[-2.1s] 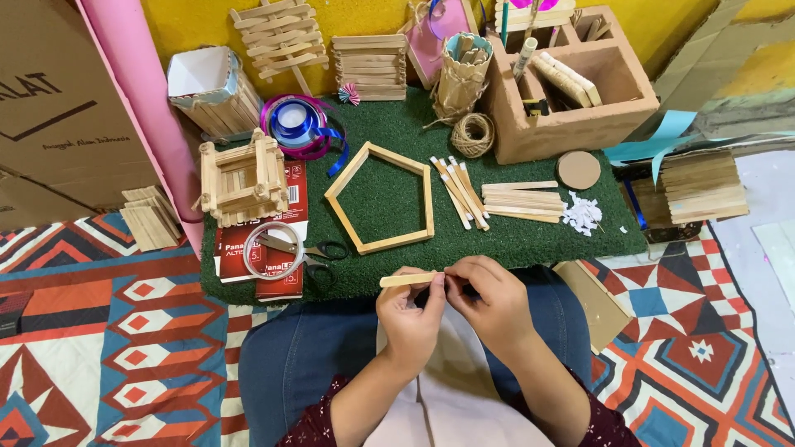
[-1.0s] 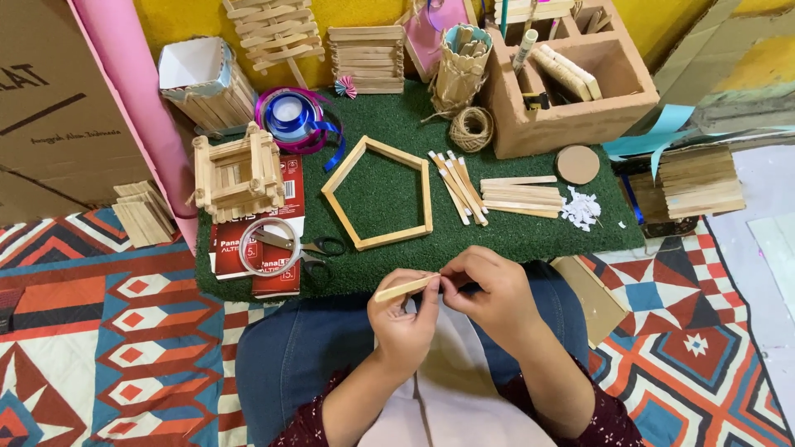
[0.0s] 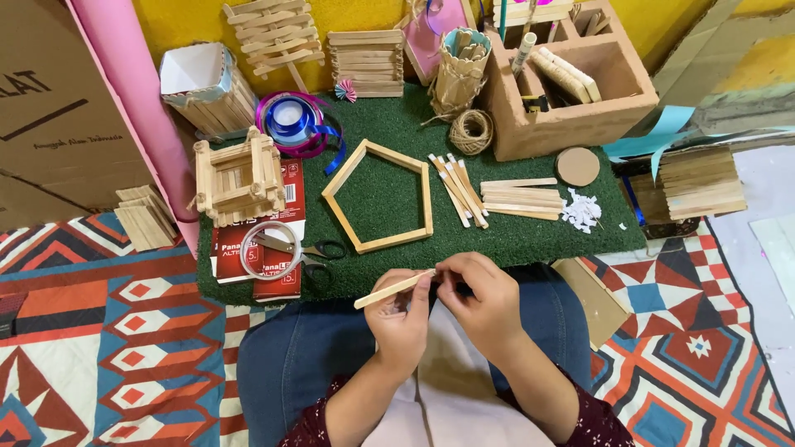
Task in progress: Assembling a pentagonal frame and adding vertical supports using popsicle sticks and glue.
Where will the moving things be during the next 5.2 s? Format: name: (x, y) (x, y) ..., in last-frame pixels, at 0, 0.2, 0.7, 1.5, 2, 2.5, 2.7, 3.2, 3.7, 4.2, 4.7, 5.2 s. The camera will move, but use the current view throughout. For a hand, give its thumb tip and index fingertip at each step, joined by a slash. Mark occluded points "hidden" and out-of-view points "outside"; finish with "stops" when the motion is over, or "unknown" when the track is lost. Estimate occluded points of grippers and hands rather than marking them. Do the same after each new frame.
wooden popsicle stick: (394, 289) (396, 291) (411, 306) (385, 252) (410, 259) (418, 270) (431, 253) (355, 216) (341, 221) stops
left hand: (430, 281)/(428, 278) (430, 280)/(428, 274) (437, 288)/(434, 292) (409, 256)/(409, 255) (407, 261)/(406, 258) (395, 253)/(396, 251) (402, 223)/(401, 236) (337, 190)/(335, 196) (317, 189)/(337, 177) (320, 189)/(336, 182) stops
right hand: (443, 282)/(441, 266) (438, 283)/(440, 265) (438, 281)/(442, 268) (585, 202)/(589, 210) (588, 202)/(596, 206) (567, 214)/(559, 201) (450, 276)/(454, 249) (374, 238)/(368, 233) (357, 241)/(356, 241) (358, 242)/(357, 242) (356, 249)/(358, 248) (360, 250)/(357, 245)

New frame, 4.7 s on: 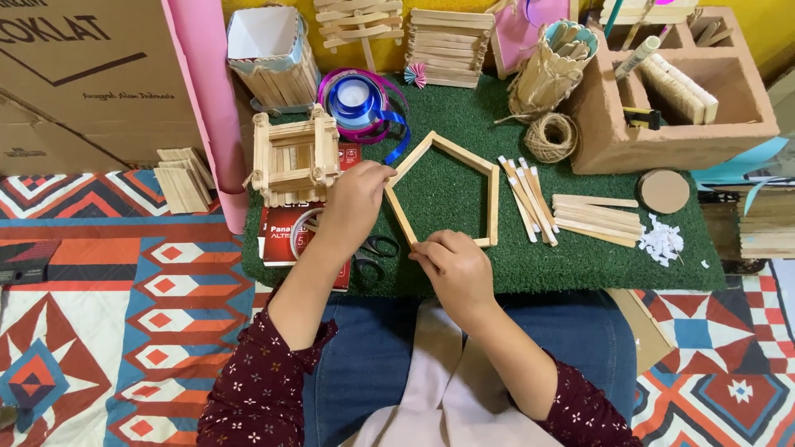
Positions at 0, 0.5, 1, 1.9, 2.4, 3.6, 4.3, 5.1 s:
left hand: (384, 178)/(398, 175) (384, 177)/(397, 176) (404, 210)/(399, 199) (399, 213)/(397, 205) (397, 212)/(395, 204) (379, 222)/(404, 211) (387, 229)/(417, 198) (432, 255)/(448, 235)
right hand: (414, 249)/(418, 249) (417, 250)/(416, 246) (415, 255)/(422, 241) (415, 250)/(423, 245) (414, 252)/(419, 247) (536, 196)/(533, 189) (545, 201)/(548, 201) (538, 222)/(545, 214)

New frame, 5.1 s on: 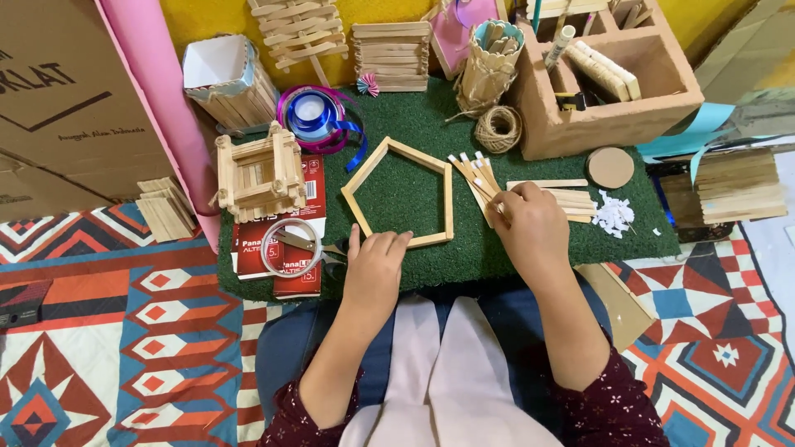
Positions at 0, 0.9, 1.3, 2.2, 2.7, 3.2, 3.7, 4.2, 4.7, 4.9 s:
wooden popsicle stick with taped ends: hidden hidden hidden (503, 204) (494, 183) (506, 176) (430, 241) (434, 254) (428, 241) (429, 242)
left hand: (398, 253)/(410, 232) (394, 253)/(411, 234) (395, 250)/(412, 235) (396, 251)/(413, 235) (394, 252)/(412, 235) (396, 256)/(412, 238) (439, 229)/(442, 214) (442, 242)/(446, 247) (427, 246)/(437, 243) (427, 249)/(436, 248)
right hand: (493, 211)/(497, 203) (515, 201)/(509, 190) (512, 197)/(511, 186) (524, 189)/(518, 183) (506, 214)/(507, 208) (520, 210)/(520, 210) (457, 280)/(452, 259) (436, 219)/(425, 216) (434, 223)/(431, 212) (438, 222)/(435, 217)

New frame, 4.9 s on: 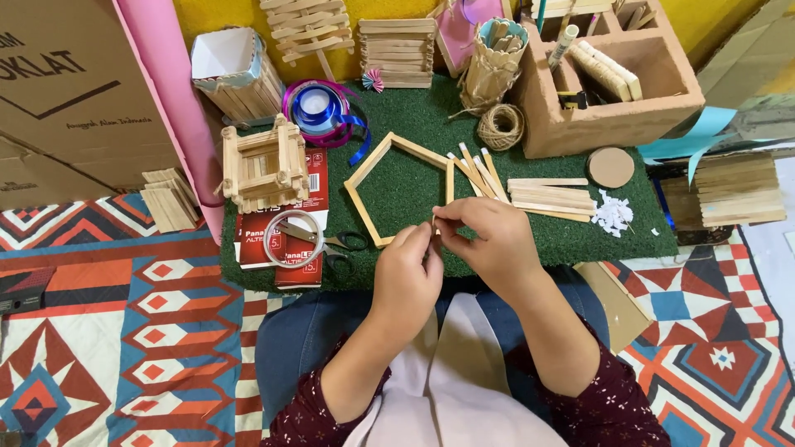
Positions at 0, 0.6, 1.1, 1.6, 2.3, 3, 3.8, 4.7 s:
wooden popsicle stick with taped ends: (432, 236) (434, 239) (429, 238) (431, 236) (433, 256) (447, 250) (423, 229) (403, 235)
left hand: (430, 243)/(438, 242) (436, 247)/(446, 253) (431, 246)/(437, 226) (434, 247)/(444, 237) (434, 242)/(442, 227) (450, 238)/(459, 224) (419, 227)/(416, 197) (433, 239)/(431, 227)
right hand: (441, 217)/(438, 211) (438, 215)/(439, 215) (438, 217)/(435, 212) (440, 219)/(433, 219) (524, 197)/(521, 198) (481, 204)/(479, 207) (552, 216)/(548, 211) (438, 240)/(440, 235)

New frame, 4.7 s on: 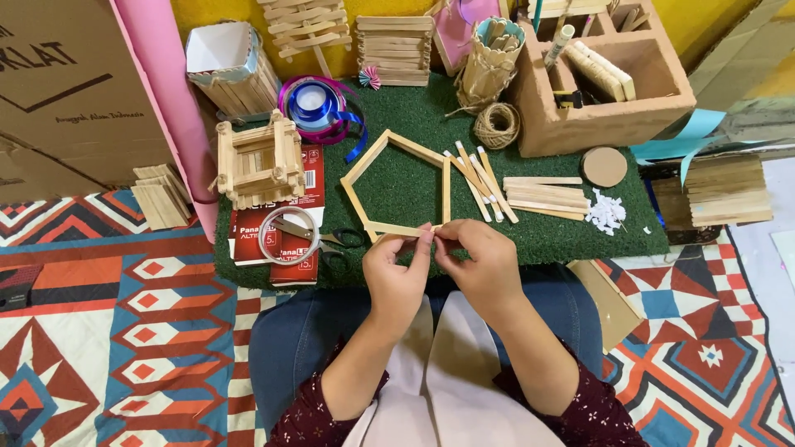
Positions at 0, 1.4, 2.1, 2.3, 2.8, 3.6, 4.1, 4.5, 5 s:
wooden popsicle stick with taped ends: (401, 231) (400, 253) (399, 249) (402, 253) (392, 243) (376, 216) (374, 221) (418, 229) (406, 229)
left hand: (432, 236)/(429, 224) (429, 235)/(427, 237) (431, 236)/(429, 238) (433, 239)/(431, 246) (428, 239)/(427, 237) (398, 238)/(405, 228) (380, 239)/(388, 228) (385, 225)/(400, 218) (388, 226)/(395, 217)
right hand: (437, 237)/(439, 232) (442, 226)/(436, 228) (448, 230)/(442, 229) (444, 232)/(440, 229) (472, 234)/(471, 236) (616, 212)/(621, 210) (628, 209)/(631, 203) (513, 220)/(506, 206) (448, 231)/(440, 221)

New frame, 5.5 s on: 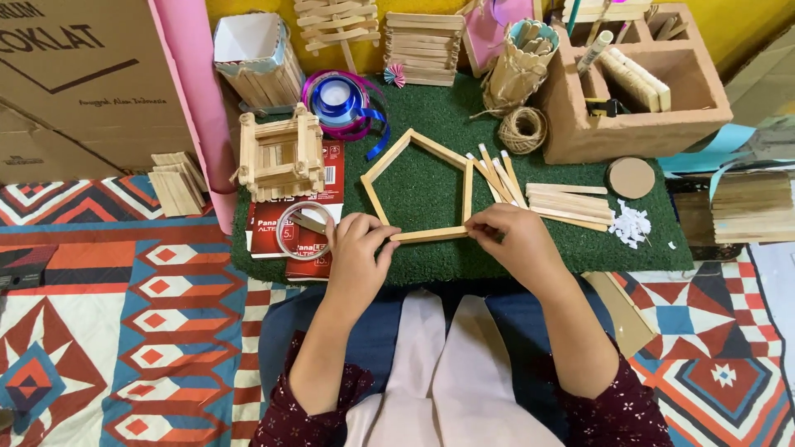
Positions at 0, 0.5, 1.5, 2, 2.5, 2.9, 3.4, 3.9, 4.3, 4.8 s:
wooden popsicle stick with white tips: hidden hidden hidden hidden hidden hidden hidden (497, 196) (497, 196) (499, 218)
left hand: (397, 242)/(399, 234) (397, 243)/(400, 237) (399, 251)/(400, 232) (413, 236)/(416, 237) (414, 236)/(415, 239) (414, 236)/(415, 237) (422, 234)/(420, 233) (422, 257)/(425, 228) (430, 268)/(435, 232) (467, 261)/(461, 223)
right hand: (476, 233)/(468, 225) (474, 237)/(465, 228) (472, 240)/(461, 227) (472, 239)/(461, 230) (469, 244)/(462, 231) (467, 239)/(463, 233) (451, 240)/(451, 214) (440, 256)/(434, 225) (523, 195)/(524, 193) (505, 212)/(498, 222)

